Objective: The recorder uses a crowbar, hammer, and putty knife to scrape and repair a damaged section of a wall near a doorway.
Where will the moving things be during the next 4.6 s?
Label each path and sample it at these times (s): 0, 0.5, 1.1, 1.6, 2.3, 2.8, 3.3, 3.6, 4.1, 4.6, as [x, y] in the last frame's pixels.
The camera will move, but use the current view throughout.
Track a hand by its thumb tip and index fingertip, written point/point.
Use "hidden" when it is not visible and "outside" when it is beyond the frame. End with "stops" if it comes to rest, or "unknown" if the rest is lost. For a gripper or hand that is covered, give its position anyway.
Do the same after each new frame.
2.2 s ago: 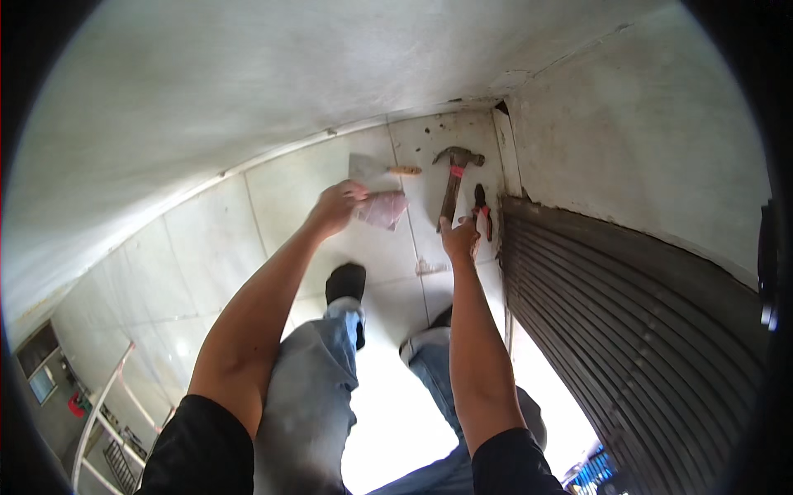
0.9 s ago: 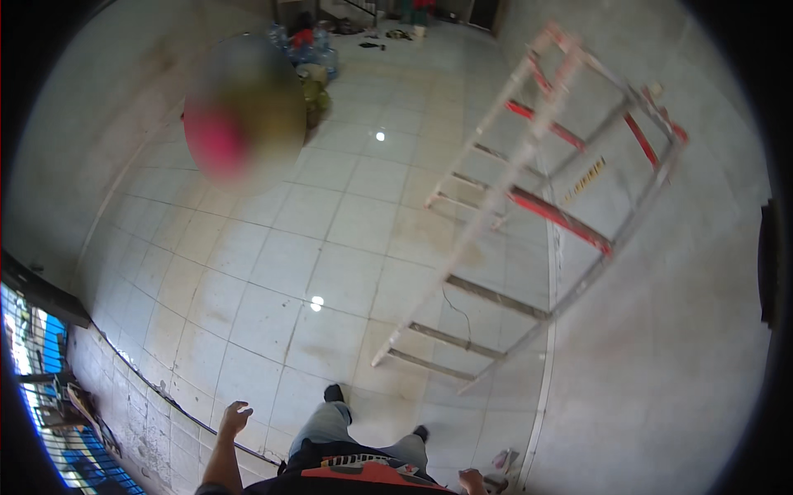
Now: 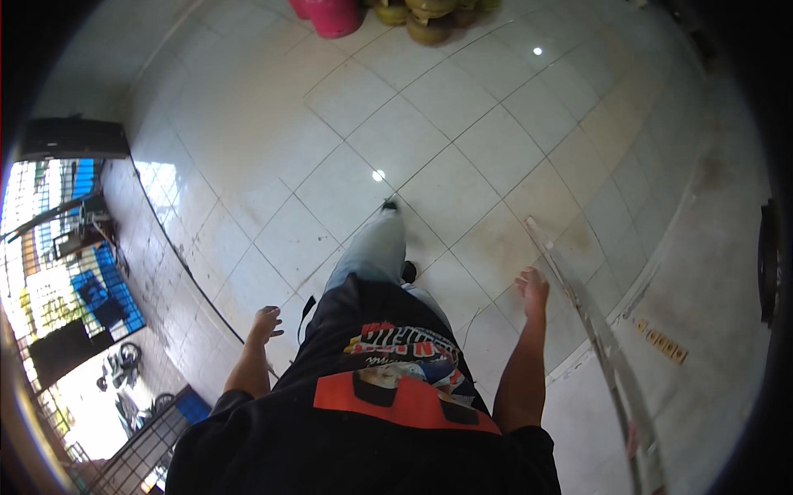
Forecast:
left hand: [280, 311]/[280, 310] [378, 110]/[375, 112] [435, 92]/[430, 93] [506, 33]/[507, 34] [555, 18]/[554, 20] outside outside outside outside outside
right hand: [529, 273]/[523, 273] [523, 314]/[521, 316] [626, 149]/[625, 151] [604, 138]/[603, 146] [652, 69]/[651, 73] [641, 57]/[642, 61] [650, 45]/[649, 45] [655, 23]/[654, 25] outside outside

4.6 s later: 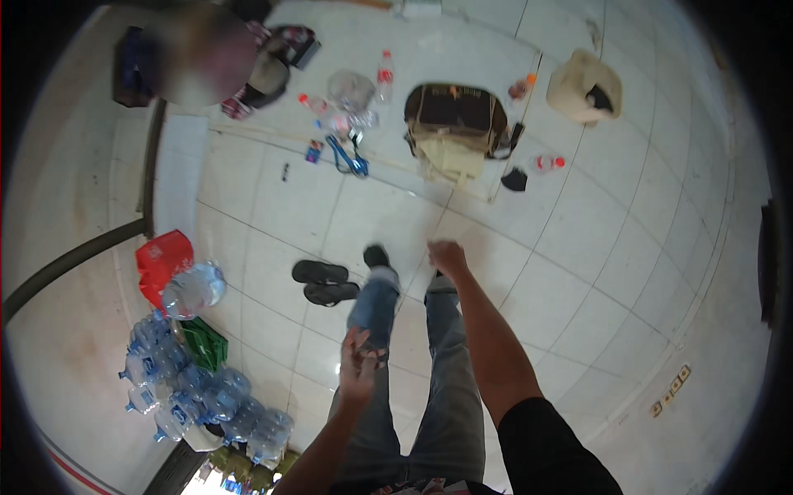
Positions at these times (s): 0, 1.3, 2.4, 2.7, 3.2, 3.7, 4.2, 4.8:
brown bag with cream lining and straps: [456, 126] [451, 164] [464, 176] [472, 179] [468, 173] [464, 184] [443, 199] [435, 196]
crowbar wrapped in plastic: hidden hidden hidden hidden hidden [468, 229] [489, 228] [526, 296]
left hand: [370, 354]/[357, 331] [405, 271]/[401, 262] [431, 169]/[433, 163] [442, 177]/[447, 170] [438, 173]/[439, 162] [447, 153]/[441, 150] [449, 162]/[443, 164] [419, 168]/[415, 163]
right hand: [427, 245]/[430, 254] [473, 160]/[467, 160] [465, 194]/[467, 204] [440, 199]/[447, 203] [454, 194]/[456, 188] [472, 253]/[466, 240] [539, 284]/[541, 262] [544, 329]/[541, 323]

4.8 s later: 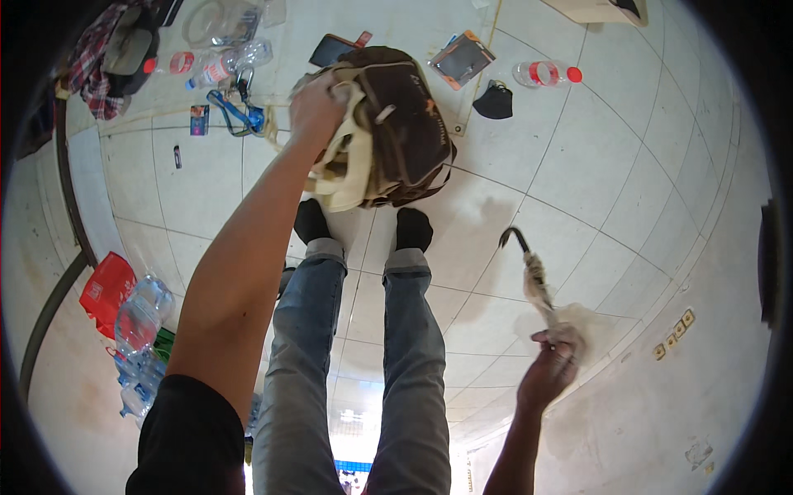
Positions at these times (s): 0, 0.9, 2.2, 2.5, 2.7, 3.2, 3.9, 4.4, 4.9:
brown bag with cream lining and straps: [382, 126] [382, 144] hidden hidden hidden hidden hidden hidden hidden
crowbar wrapped in plastic: [539, 287] [462, 375] outside [515, 479] [500, 493] outside [374, 464] [365, 475] [359, 482]
left hand: [346, 89]/[341, 82] [332, 176]/[327, 168] [532, 480]/[516, 461] [525, 476]/[514, 480] [506, 492]/[496, 493] outside outside [441, 460]/[442, 456] [425, 456]/[427, 453]
right hand: [565, 344]/[561, 330] [480, 402]/[476, 395] outside outside outside outside [377, 466]/[373, 464] [355, 450]/[350, 447] [358, 484]/[356, 482]

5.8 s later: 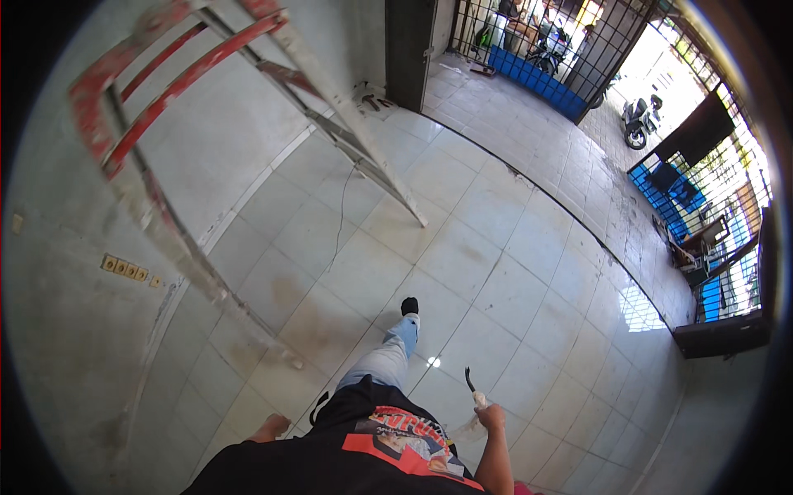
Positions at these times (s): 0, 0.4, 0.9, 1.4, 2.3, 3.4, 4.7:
crowbar wrapped in plastic: [480, 398] [518, 305] [540, 218] [482, 130] [365, 31] [348, 22] [351, 53]
left hand: [289, 426]/[284, 427] [428, 220]/[426, 223] [418, 137]/[413, 135] [382, 88]/[378, 88] [347, 84]/[343, 85] [294, 115]/[295, 120] [284, 121]/[285, 126]
right hand: [474, 409]/[485, 413] [510, 392]/[515, 397] [539, 223]/[550, 230] [487, 133]/[494, 139] [364, 34]/[365, 38] [342, 24]/[342, 27] [354, 56]/[358, 58]

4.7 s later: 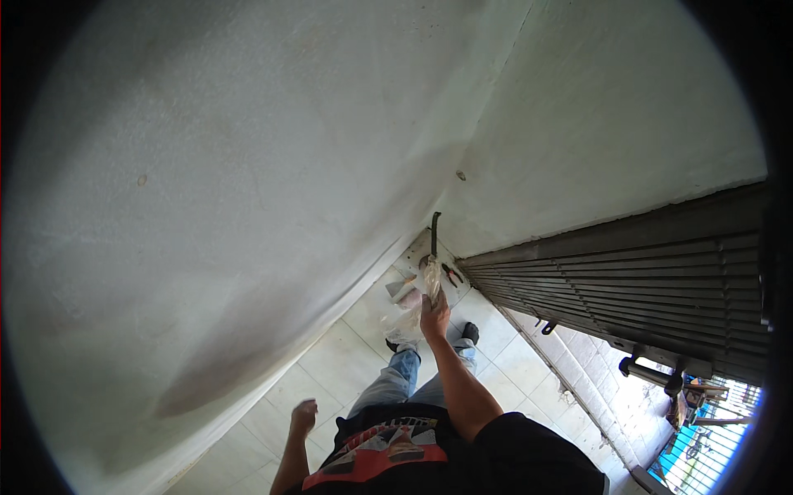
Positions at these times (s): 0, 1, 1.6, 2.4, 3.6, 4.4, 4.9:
crowbar wrapped in plastic: [432, 266] [484, 342] [502, 342] [463, 291] [455, 251] stops
left hand: [319, 401]/[322, 399] [447, 325]/[449, 314] [459, 427]/[453, 424] [441, 396]/[442, 392] [394, 282]/[389, 277] [408, 282]/[403, 274] [406, 284]/[402, 275]
right hand: [438, 296]/[445, 297] [499, 371]/[504, 363] [508, 364]/[514, 357] [460, 302]/[467, 301] [459, 258]/[462, 257] [454, 256]/[458, 257] [463, 252]/[464, 253]

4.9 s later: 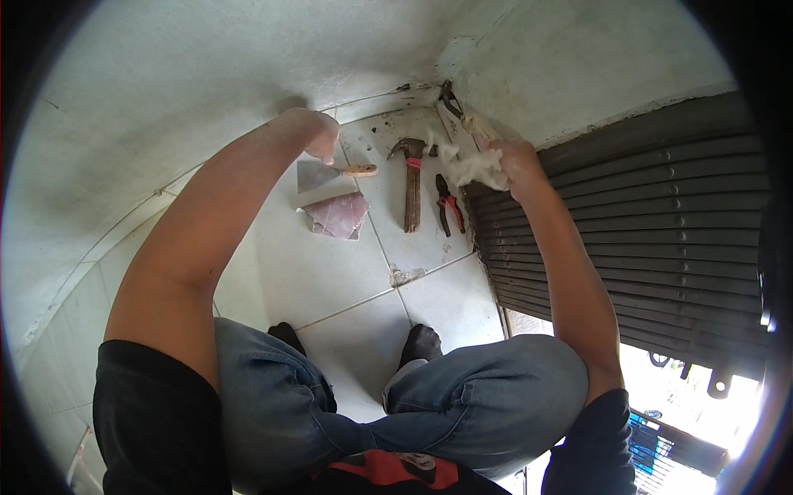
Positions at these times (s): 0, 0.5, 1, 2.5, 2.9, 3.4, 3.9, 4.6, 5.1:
crowbar wrapped in plastic: [475, 129] [471, 129] [467, 128] [477, 126] [461, 135] [457, 140] [460, 140] [472, 128] [464, 129]
left hand: [325, 164]/[324, 148] [334, 170]/[329, 158] [331, 169]/[330, 160] [467, 118]/[476, 119] [454, 128]/[467, 130] [452, 125]/[458, 133] [454, 130]/[463, 139] [470, 133]/[462, 130] [459, 138]/[451, 138]
right hand: [489, 140]/[486, 147] [489, 140]/[481, 144] [477, 150]/[481, 148] [492, 146]/[495, 145] [476, 167]/[481, 157] [459, 172]/[470, 162] [435, 190]/[446, 179] [453, 181]/[467, 170] [450, 181]/[463, 169]

